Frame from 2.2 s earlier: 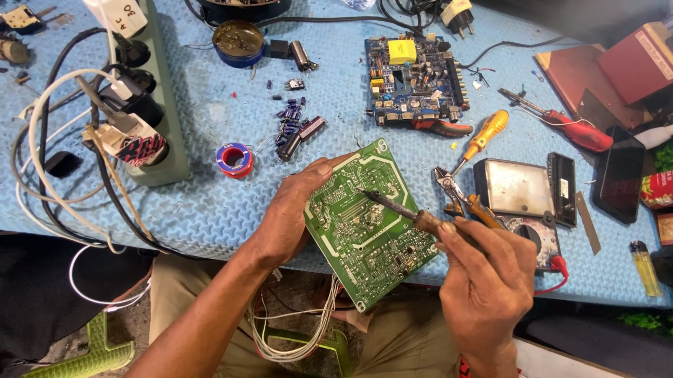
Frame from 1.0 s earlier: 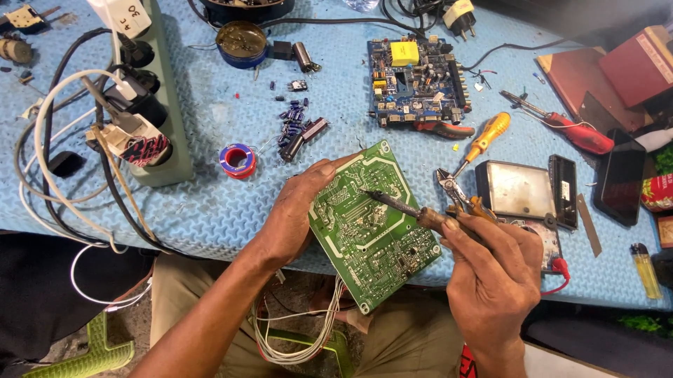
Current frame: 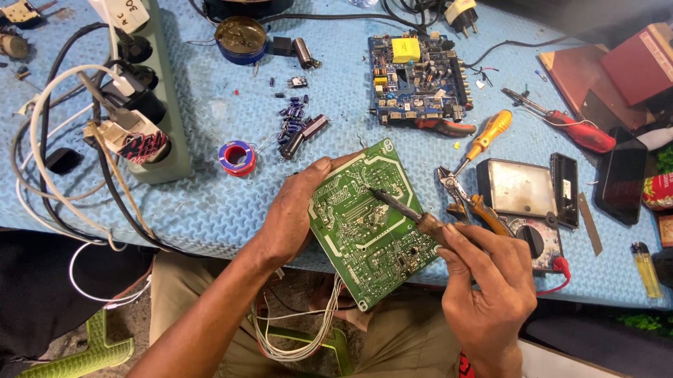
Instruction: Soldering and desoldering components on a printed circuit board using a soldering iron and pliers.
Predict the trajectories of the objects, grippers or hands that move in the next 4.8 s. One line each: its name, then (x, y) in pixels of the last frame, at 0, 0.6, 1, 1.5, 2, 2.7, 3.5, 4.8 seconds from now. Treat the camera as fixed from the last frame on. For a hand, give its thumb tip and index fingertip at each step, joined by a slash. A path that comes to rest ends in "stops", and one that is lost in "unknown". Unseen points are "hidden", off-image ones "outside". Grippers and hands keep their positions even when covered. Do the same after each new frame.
wooden-handled soldering iron: (434, 228) (445, 204) (444, 210) (442, 209) (442, 205) (440, 206) (441, 211) (450, 227)
right hand: (447, 237)/(448, 233) (483, 206)/(461, 203) (470, 214)/(457, 214) (474, 210)/(455, 216) (469, 205)/(454, 208) (481, 208)/(451, 212) (476, 215)/(454, 216) (465, 233)/(464, 233)

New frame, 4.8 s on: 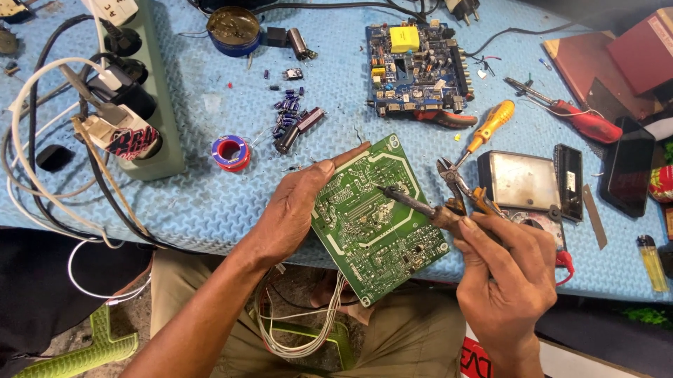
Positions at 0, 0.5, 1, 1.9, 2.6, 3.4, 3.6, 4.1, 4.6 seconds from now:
wooden-handled soldering iron: (449, 220) (442, 227) (437, 232) (408, 254) (389, 264) stops
right hand: (465, 227)/(463, 227) (458, 242)/(461, 230) (453, 243)/(454, 239) (410, 277)/(420, 261) (384, 284)/(393, 273) stops

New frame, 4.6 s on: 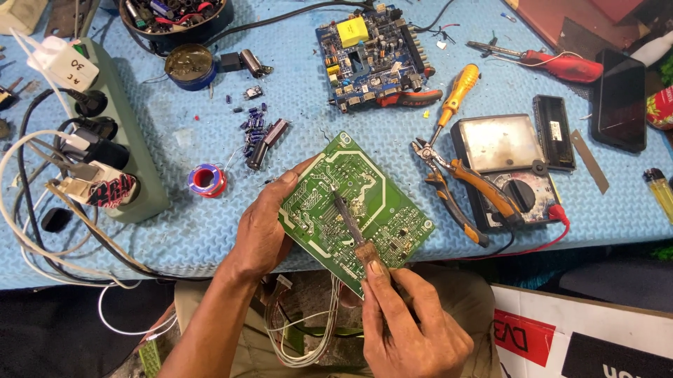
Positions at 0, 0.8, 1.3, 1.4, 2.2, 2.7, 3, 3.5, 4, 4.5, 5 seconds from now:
wooden-handled soldering iron: (368, 256) (369, 257) (370, 257) (370, 258) (382, 259) (376, 258) (373, 258) (371, 257) (371, 255) (369, 257) (365, 256)
left hand: (289, 175)/(326, 157) (290, 178)/(325, 166) (292, 179)/(327, 177) (292, 180)/(328, 178) (292, 179)/(331, 176) (292, 180)/(333, 168) (293, 181)/(334, 168) (294, 180)/(334, 173) (293, 177)/(333, 172) (291, 176)/(334, 165) (289, 175)/(331, 164)
right hand: (369, 277)/(373, 266) (369, 278)/(376, 266) (375, 277)/(377, 264) (374, 277)/(377, 264) (386, 278)/(392, 267) (379, 277)/(381, 264) (377, 277)/(378, 265) (376, 274)/(374, 266) (376, 274)/(376, 266) (371, 284)/(381, 265) (366, 286)/(376, 263)

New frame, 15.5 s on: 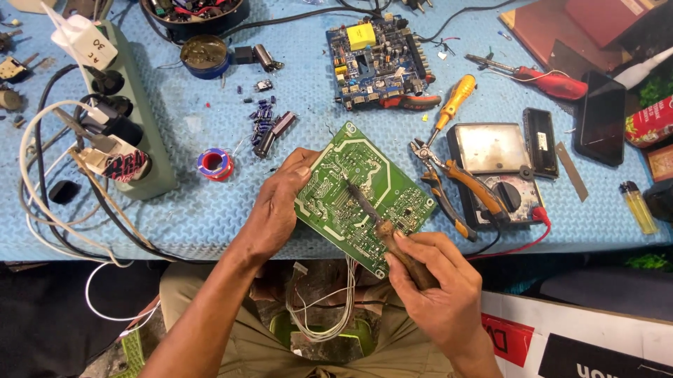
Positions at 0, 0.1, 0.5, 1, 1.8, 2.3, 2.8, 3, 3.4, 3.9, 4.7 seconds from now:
wooden-handled soldering iron: (387, 232) (388, 232) (392, 228) (392, 227) (401, 221) (388, 236) (384, 235) (384, 234) (393, 227) (399, 221) (398, 222)
left hand: (304, 166)/(348, 168) (303, 166)/(346, 167) (301, 170)/(333, 150) (302, 170)/(332, 149) (299, 169)/(329, 149) (300, 169)/(337, 151) (299, 169)/(331, 151) (300, 168)/(338, 152) (300, 168)/(336, 151) (299, 167)/(344, 162) (301, 169)/(343, 163)
right hand: (389, 258)/(397, 241) (390, 258)/(398, 236) (396, 251)/(402, 235) (397, 252)/(404, 235) (403, 243)/(412, 228) (390, 260)/(400, 244) (386, 261)/(396, 244) (386, 260)/(395, 243) (396, 250)/(402, 234) (404, 242)/(409, 227) (404, 245)/(409, 229)

